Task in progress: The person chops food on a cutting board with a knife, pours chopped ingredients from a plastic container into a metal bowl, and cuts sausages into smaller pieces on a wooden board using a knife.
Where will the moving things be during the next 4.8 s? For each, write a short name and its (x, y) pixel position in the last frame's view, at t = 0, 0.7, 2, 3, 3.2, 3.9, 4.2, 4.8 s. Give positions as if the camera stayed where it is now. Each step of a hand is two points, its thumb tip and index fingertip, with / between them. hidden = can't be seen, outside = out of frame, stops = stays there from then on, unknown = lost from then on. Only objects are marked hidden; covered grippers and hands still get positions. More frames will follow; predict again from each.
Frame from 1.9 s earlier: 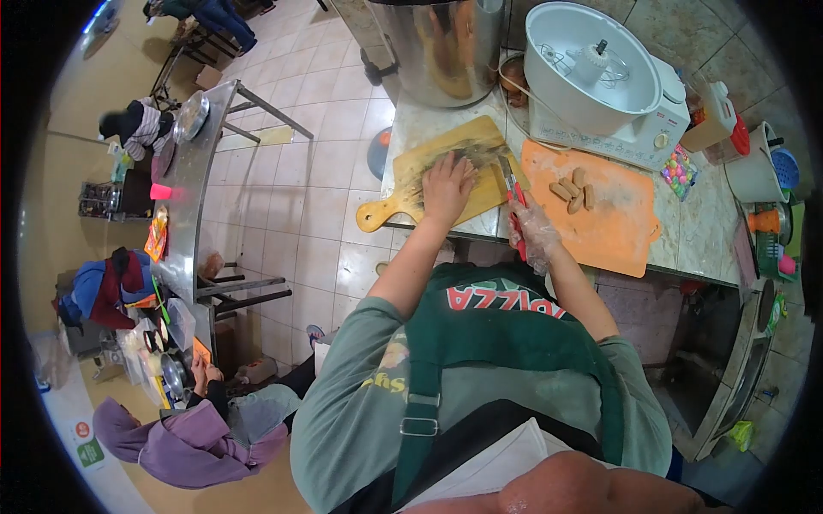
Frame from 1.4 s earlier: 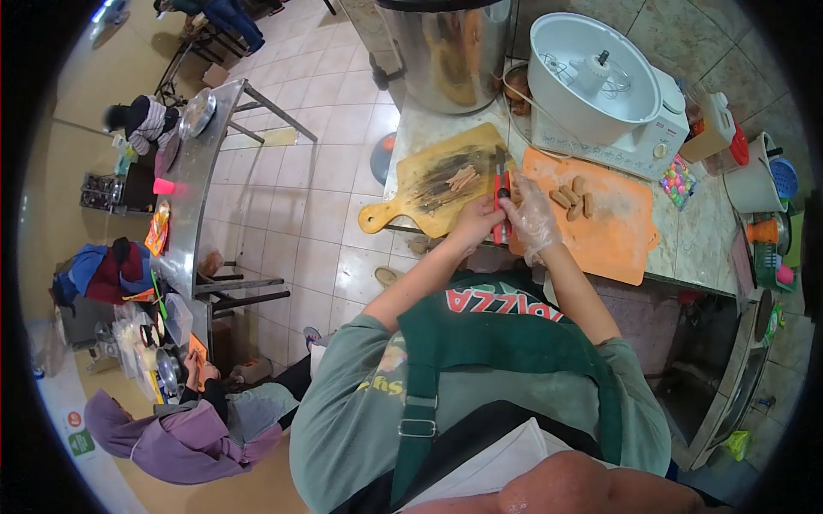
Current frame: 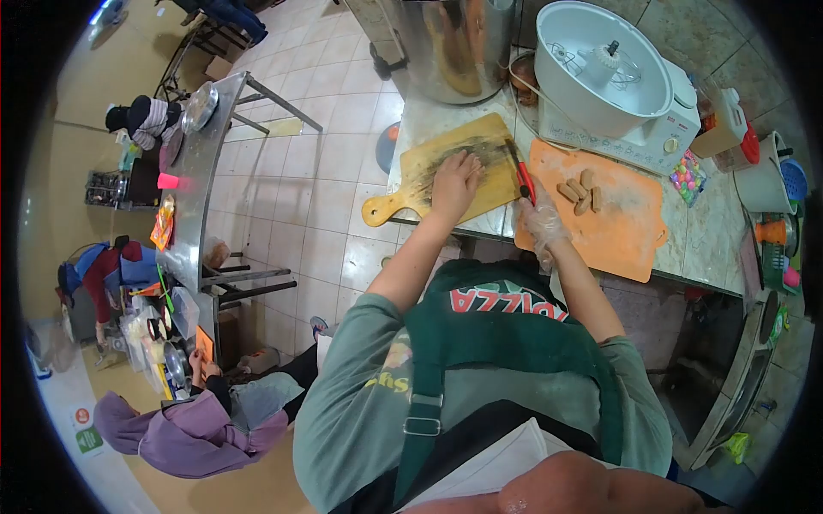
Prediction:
red-handled knife: (523, 176) (490, 187) (499, 195) (491, 196) (495, 198) (491, 194) (483, 190) (477, 189)
left hand: (479, 172)/(474, 157) (477, 171)/(475, 165) (474, 175)/(473, 172) (472, 175)/(470, 174) (472, 177)/(469, 174) (468, 179)/(466, 179) stops
right hand: (521, 199)/(527, 179) (500, 207)/(496, 179) (510, 223)/(506, 193) (504, 226)/(500, 196) (505, 225)/(501, 195) (503, 222)/(498, 194) (497, 216)/(490, 189) (494, 217)/(487, 189)

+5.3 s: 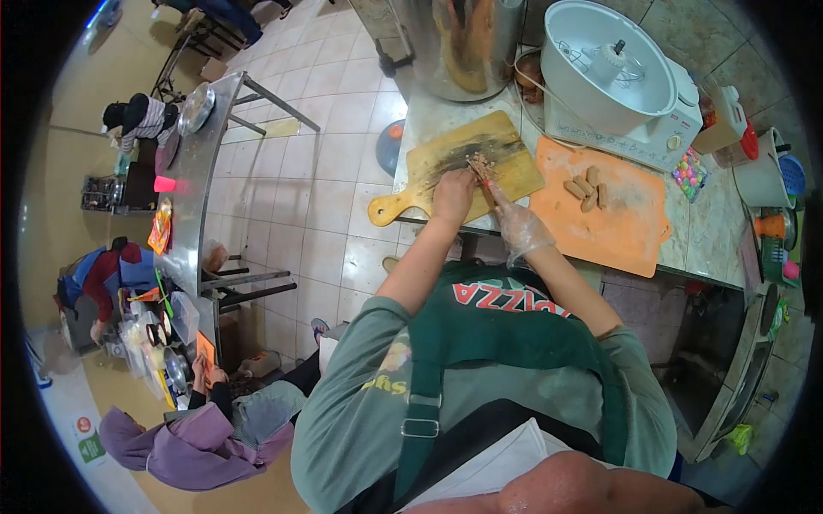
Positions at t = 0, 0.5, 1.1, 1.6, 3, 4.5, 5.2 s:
red-handled knife: (487, 186) (500, 199) (500, 203) (487, 190) (493, 204) (484, 205) (484, 208)
left hand: (473, 181)/(471, 181) (472, 182)/(467, 184) (472, 184)/(468, 185) (470, 185)/(468, 185) (466, 185)/(464, 183) (461, 185)/(460, 184) (453, 186)/(452, 184)
right hand: (501, 211)/(494, 184) (512, 227)/(506, 198) (514, 231)/(506, 200) (501, 215)/(492, 187) (512, 235)/(502, 204) (505, 235)/(493, 204) (504, 240)/(492, 207)

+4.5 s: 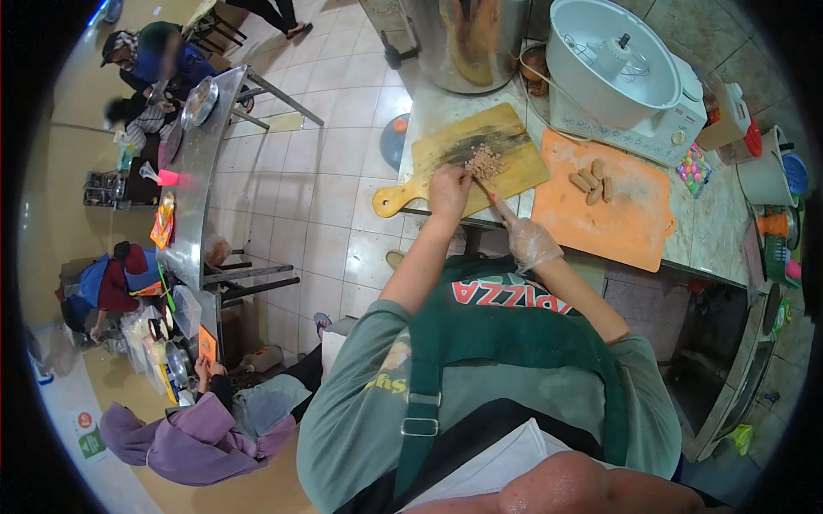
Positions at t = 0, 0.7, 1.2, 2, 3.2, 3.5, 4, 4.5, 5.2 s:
red-handled knife: (490, 197) (490, 200) (487, 201) (487, 202) (598, 236) (579, 226) (592, 210) (588, 206) (598, 225)
short sausage piece: (580, 182) (580, 182) (580, 182) (580, 182) (582, 179) (554, 194) (575, 194) stops
left hand: (466, 177)/(465, 176) (458, 177)/(457, 175) (459, 178)/(455, 178) (459, 175)/(454, 170) (576, 193)/(576, 169) (552, 204)/(548, 178) (573, 197)/(561, 191) (572, 201)/(565, 201) (566, 200)/(560, 202)
right hand: (510, 226)/(499, 195) (509, 231)/(497, 198) (507, 228)/(493, 198) (505, 229)/(496, 201) (609, 255)/(603, 232) (592, 243)/(583, 220) (602, 232)/(597, 207) (595, 228)/(591, 202) (605, 255)/(604, 228)

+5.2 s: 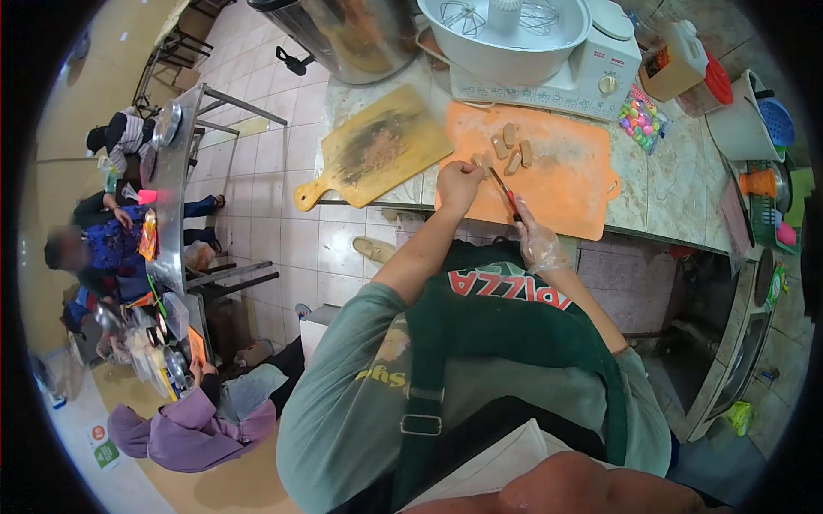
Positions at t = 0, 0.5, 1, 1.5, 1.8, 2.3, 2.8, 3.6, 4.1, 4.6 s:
red-handled knife: (508, 194) (491, 182) (505, 208) (493, 187) (488, 180) (483, 183) (497, 205) (445, 133) (445, 150) (445, 150)
left hand: (478, 171)/(474, 174) (481, 172)/(475, 174) (479, 172)/(475, 175) (479, 171)/(475, 173) (479, 173)/(475, 174) (476, 175)/(472, 175) (477, 169)/(470, 165) (337, 185)/(329, 181) (304, 192)/(299, 191) (308, 186)/(309, 187)
right hand: (520, 225)/(516, 196) (501, 206)/(496, 175) (515, 236)/(514, 205) (504, 216)/(501, 186) (500, 207)/(495, 178) (498, 217)/(491, 181) (515, 239)/(504, 202) (470, 172)/(460, 140) (355, 189)/(340, 173) (331, 165)/(324, 149)

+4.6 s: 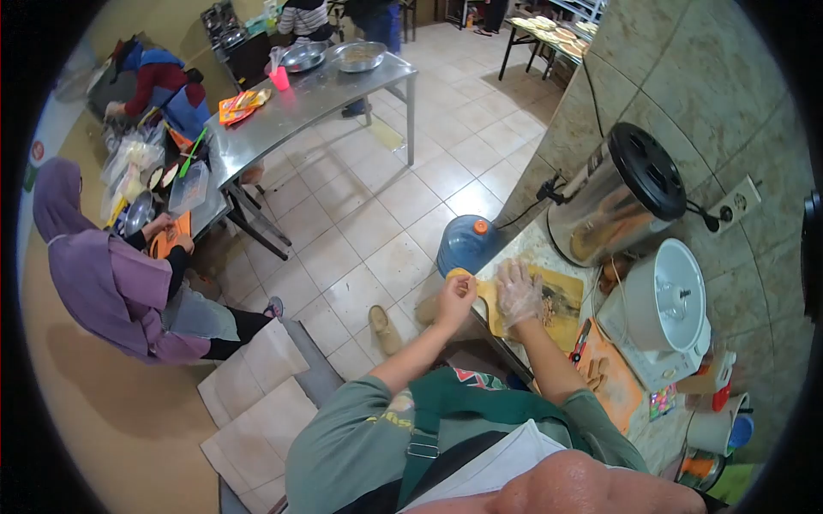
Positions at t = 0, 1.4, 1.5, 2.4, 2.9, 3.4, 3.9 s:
red-handled knife: (580, 346) (577, 328) (573, 352) (591, 344) (537, 320) (520, 304) (517, 316)
left hand: (475, 282)/(469, 280) (507, 287)/(508, 282) (508, 285)/(507, 283) (509, 284)/(500, 282) (505, 288)/(499, 287) stops
right hand: (500, 284)/(502, 266) (569, 332)/(575, 315) (575, 348)/(585, 332) (586, 361)/(593, 354) (533, 340)/(547, 314) (516, 332)/(525, 303) (512, 354)/(521, 326)

